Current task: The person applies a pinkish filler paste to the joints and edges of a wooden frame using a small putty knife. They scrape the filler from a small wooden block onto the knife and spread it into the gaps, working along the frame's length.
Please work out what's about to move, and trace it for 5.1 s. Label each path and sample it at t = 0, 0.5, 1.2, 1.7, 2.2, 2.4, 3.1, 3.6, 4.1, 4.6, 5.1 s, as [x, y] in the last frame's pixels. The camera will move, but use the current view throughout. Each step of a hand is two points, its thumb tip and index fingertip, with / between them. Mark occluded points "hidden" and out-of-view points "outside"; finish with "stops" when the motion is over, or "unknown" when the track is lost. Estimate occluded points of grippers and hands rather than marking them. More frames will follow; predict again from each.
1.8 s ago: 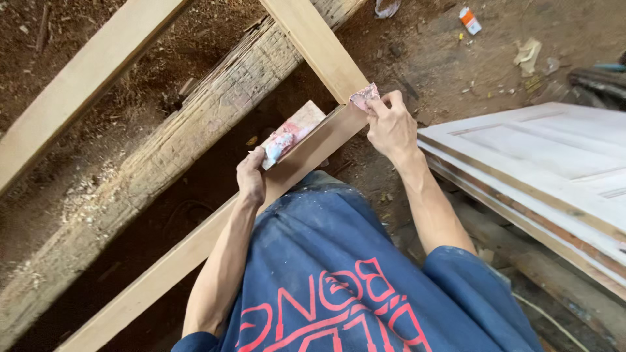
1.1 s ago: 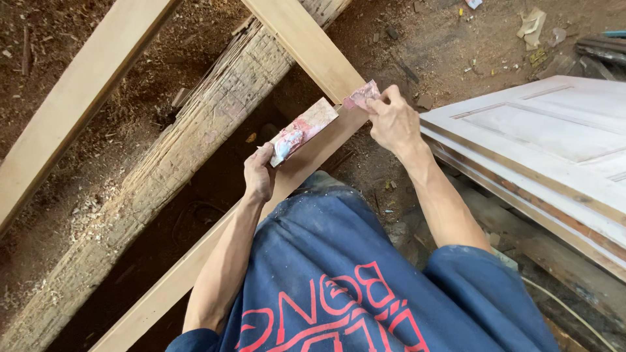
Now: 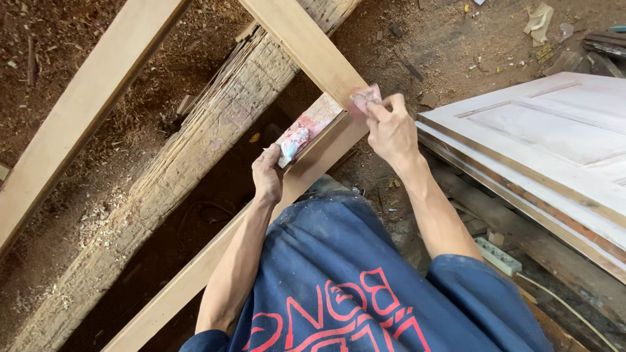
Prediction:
small wooden block with filler paste: [307, 128] [311, 126] [312, 122] [306, 120] [303, 116] [304, 99] [241, 125] [259, 126] [266, 121] stops
small putty knife: [368, 102] [365, 104] [375, 108] [371, 109] [348, 115] [298, 129] [251, 146] [272, 143] [350, 99] [341, 120] [352, 109]
left hand: [272, 145]/[282, 147] [275, 143]/[286, 144] [281, 141]/[292, 146] [275, 141]/[288, 144] [273, 138]/[290, 142] [270, 131]/[292, 133] [211, 153]/[231, 154] [223, 150]/[239, 152] [228, 144]/[245, 147] [236, 142]/[251, 149] [234, 143]/[250, 149]
right hand: [371, 120]/[370, 109] [361, 119]/[364, 110] [371, 126]/[375, 116] [367, 124]/[365, 115] [355, 134]/[356, 117] [305, 141]/[303, 123] [272, 155]/[252, 144] [291, 156]/[278, 147] [350, 120]/[351, 104] [341, 137]/[342, 125] [348, 123]/[350, 111]

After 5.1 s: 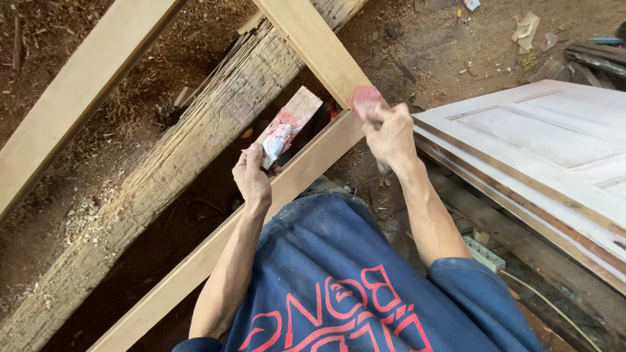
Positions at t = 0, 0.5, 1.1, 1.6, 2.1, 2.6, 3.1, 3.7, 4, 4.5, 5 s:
small wooden block with filler paste: [288, 125] [289, 124] [285, 121] [270, 112] [262, 100] [264, 104] [265, 100] [272, 96] [257, 84] [242, 111] [218, 163]
small putty knife: [370, 112] [372, 114] [355, 85] outside outside outside outside outside outside [277, 130] [247, 161]
left hand: [253, 144]/[267, 150] [255, 142]/[269, 150] [255, 145]/[269, 140] [248, 144]/[265, 140] [240, 133]/[258, 128] [242, 135]/[260, 130] [244, 132]/[262, 131] [249, 128]/[265, 128] [242, 122]/[255, 115] [242, 146]/[253, 140] [216, 200]/[232, 191]
right hand: [366, 126]/[367, 115] [381, 126]/[365, 117] [360, 93]/[358, 83] outside outside outside outside outside [315, 6]/outside [280, 138]/[271, 128] [270, 168]/[251, 163]

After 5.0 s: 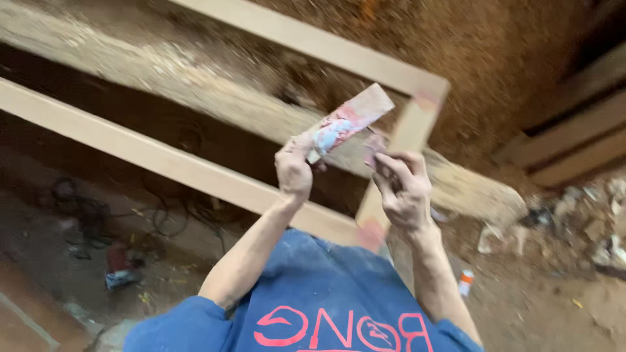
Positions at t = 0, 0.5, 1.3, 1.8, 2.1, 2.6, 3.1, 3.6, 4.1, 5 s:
small wooden block with filler paste: [347, 121] [377, 143] [376, 128] [375, 131] [375, 131] [374, 121] [375, 109] [377, 112] [377, 112] [376, 105]
small putty knife: [377, 152] [400, 161] [358, 184] [361, 184] [367, 168] [359, 193] [364, 181] [355, 178] [362, 172] [424, 80]
left hand: [305, 134]/[318, 144] [338, 144]/[342, 154] [346, 132]/[350, 132] [349, 132]/[351, 132] [348, 130]/[350, 131] [350, 120]/[350, 125] [354, 102]/[355, 111] [357, 104]/[358, 113] [358, 106]/[357, 113] [349, 102]/[358, 113]
right hand: [378, 174]/[381, 158] [411, 186]/[404, 166] [363, 196]/[355, 185] [368, 205]/[358, 194] [371, 188]/[366, 171] [367, 211]/[359, 196] [369, 204]/[363, 189] [360, 203]/[356, 184] [371, 194]/[364, 178] [429, 80]/[417, 71]

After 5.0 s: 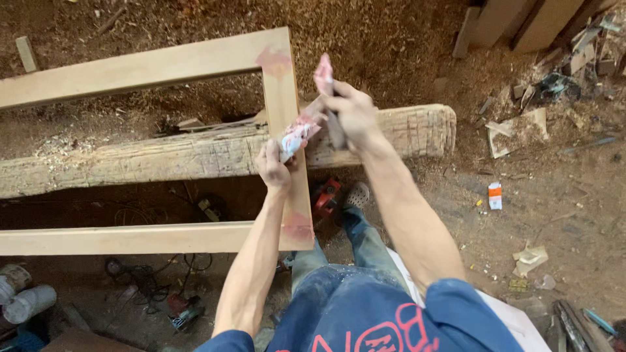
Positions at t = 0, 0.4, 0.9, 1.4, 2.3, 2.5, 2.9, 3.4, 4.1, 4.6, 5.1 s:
small wooden block with filler paste: [305, 128] [296, 149] [307, 140] [309, 139] [313, 139] [317, 137] [325, 134] [338, 136] [346, 134] [342, 134] [348, 133]
small putty knife: [328, 93] [291, 55] [305, 52] [302, 76] [307, 79] [312, 50] [328, 68] [311, 68] [334, 62] [350, 54] [378, 61]
left hand: [271, 140]/[289, 143] [276, 148]/[289, 152] [277, 148]/[289, 159] [277, 147]/[290, 158] [284, 149]/[295, 161] [285, 150]/[296, 160] [293, 146]/[304, 157] [312, 146]/[323, 154] [325, 145]/[333, 153] stops
right hand: [326, 95]/[321, 84] [281, 69]/[279, 61] [308, 82]/[310, 57] [315, 97]/[311, 78] [322, 103]/[316, 86] [314, 74]/[316, 51] [330, 82]/[322, 69] [338, 85]/[320, 69] [341, 64]/[348, 70] [366, 55]/[350, 50] [394, 73]/[376, 64]

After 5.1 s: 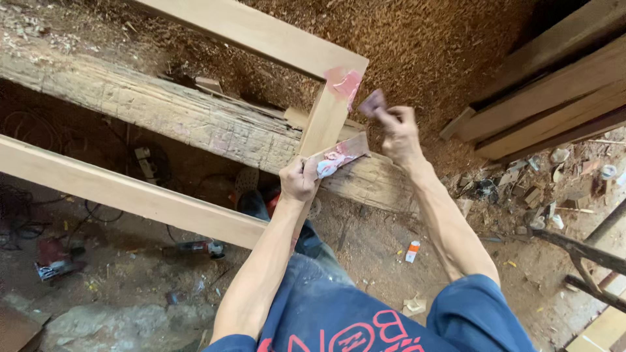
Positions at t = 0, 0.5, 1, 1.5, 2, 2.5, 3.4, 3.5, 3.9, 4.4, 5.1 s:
small wooden block with filler paste: [339, 155] [336, 158] [342, 156] [339, 156] [342, 151] [340, 152] [328, 146] [321, 148] [310, 158] [320, 156] [337, 149]
small putty knife: [377, 108] [354, 92] [351, 80] [348, 79] [346, 63] [361, 90] [368, 96] [357, 93] [335, 76] [341, 101] [373, 95]
left hand: [312, 158]/[310, 166] [315, 156]/[313, 166] [318, 156]/[315, 165] [318, 154]/[314, 164] [317, 153]/[315, 162] [315, 153]/[312, 163] [302, 152]/[298, 160] [299, 151]/[293, 157] [298, 157]/[294, 157] [310, 155]/[302, 161] [318, 154]/[311, 161]
right hand: [383, 123]/[375, 109] [355, 106]/[352, 99] [358, 101]/[353, 86] [348, 100]/[346, 96] [365, 89]/[350, 65] [379, 120]/[367, 100] [367, 99]/[361, 87] [357, 93]/[352, 85] [332, 87]/[323, 75] [343, 108]/[341, 90] [374, 109]/[366, 91]

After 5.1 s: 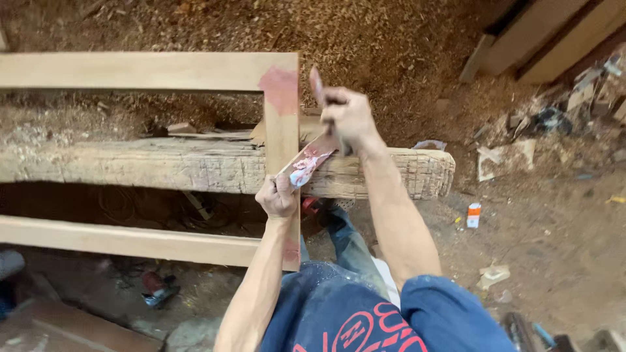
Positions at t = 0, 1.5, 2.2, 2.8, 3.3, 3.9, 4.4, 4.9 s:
small wooden block with filler paste: [309, 161] [324, 168] [317, 169] [314, 154] [326, 161] stops
small putty knife: [322, 98] [304, 91] [315, 101] [324, 211] [301, 226] [294, 224] [295, 231] [303, 222]
left hand: [282, 175]/[286, 179] [305, 172]/[306, 179] [295, 178]/[294, 184] [292, 154]/[300, 149] [309, 162]/[306, 163] stops
right hand: [323, 115]/[316, 95] [312, 108]/[312, 104] [340, 121]/[335, 107] [327, 228]/[328, 217] [296, 241]/[301, 231] [282, 236]/[289, 226] [284, 242]/[292, 233] [291, 234]/[298, 229]

